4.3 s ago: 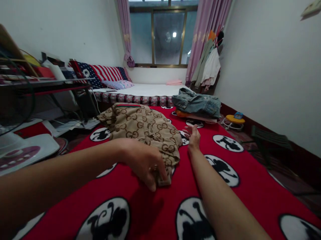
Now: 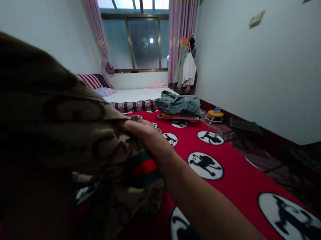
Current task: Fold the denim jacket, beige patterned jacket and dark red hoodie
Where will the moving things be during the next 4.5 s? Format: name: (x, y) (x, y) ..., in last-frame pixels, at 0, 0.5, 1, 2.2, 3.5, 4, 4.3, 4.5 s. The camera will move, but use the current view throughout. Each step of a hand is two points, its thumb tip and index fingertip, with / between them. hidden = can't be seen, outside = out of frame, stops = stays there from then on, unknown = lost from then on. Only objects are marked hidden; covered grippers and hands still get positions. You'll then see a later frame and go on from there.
beige patterned jacket: (85, 147) (135, 156) (149, 143) (128, 151) (164, 146) (155, 153) stops
right hand: (129, 115)/(126, 114) (144, 132)/(140, 116) (186, 105)/(186, 100) (129, 126)/(135, 104) (205, 105)/(208, 96) (166, 107)/(167, 105) (163, 108)/(162, 108) (162, 111)/(161, 111)

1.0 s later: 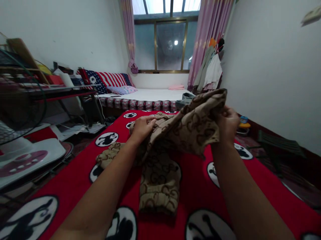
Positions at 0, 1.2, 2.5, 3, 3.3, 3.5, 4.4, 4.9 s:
beige patterned jacket: (168, 143) (152, 148) (182, 149) (173, 155) (171, 154) (171, 156) (170, 157) (152, 143)
right hand: (213, 111)/(215, 106) (156, 124)/(164, 104) (234, 113)/(239, 103) (193, 110)/(192, 109) (190, 111)/(188, 111) (188, 114)/(185, 114) (189, 110)/(186, 110) (193, 104)/(190, 106)

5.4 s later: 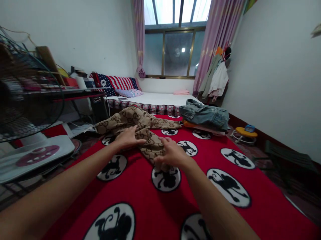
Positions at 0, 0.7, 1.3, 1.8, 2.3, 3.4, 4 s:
beige patterned jacket: (138, 130) (143, 159) (151, 165) (162, 173) (160, 174) (159, 173) (162, 172)
left hand: (144, 140)/(139, 127) outside/(170, 227) (134, 133)/(128, 131) (147, 142)/(148, 139) (149, 148)/(149, 138) (139, 134)/(133, 123) (146, 171)/(146, 174)
right hand: (155, 159)/(158, 138) (199, 127)/(195, 125) (206, 131)/(203, 131) (219, 116)/(216, 111) (185, 147)/(187, 142) (194, 140)/(194, 134) (182, 148)/(185, 139)

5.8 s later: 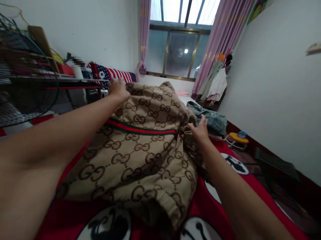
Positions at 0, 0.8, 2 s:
beige patterned jacket: (145, 147) (151, 156) (149, 158)
left hand: (132, 86)/(125, 81) (153, 148)/(155, 140) (152, 148)/(154, 140)
right hand: (190, 122)/(200, 114) (207, 144)/(209, 141) (198, 151)/(200, 145)

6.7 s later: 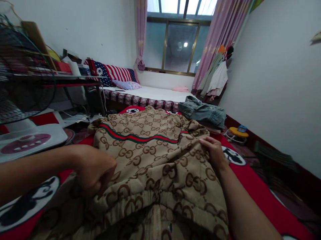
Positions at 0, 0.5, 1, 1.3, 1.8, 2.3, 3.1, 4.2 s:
left hand: (95, 185)/(95, 198) (178, 169)/(181, 153) (178, 171)/(181, 154) (176, 170)/(181, 157) (132, 219)/(163, 191) outside (156, 141)/(155, 133) (119, 88)/(121, 90)
right hand: (198, 143)/(199, 145) (197, 146)/(204, 136) unknown

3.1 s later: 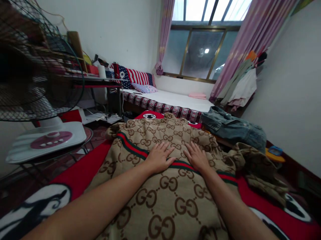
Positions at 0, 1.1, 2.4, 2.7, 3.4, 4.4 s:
beige patterned jacket: (168, 173) (162, 175) (172, 178) (179, 183) (185, 178) (182, 162)
left hand: (176, 159)/(174, 148) (143, 94)/(144, 96) (116, 202)/(131, 182) (141, 186)/(144, 169) outside (174, 155)/(170, 144)
right hand: (186, 146)/(187, 140) (186, 151)/(187, 145) (160, 125)/(160, 126) (192, 121)/(193, 112) (182, 134)/(178, 129) (168, 123)/(167, 117)

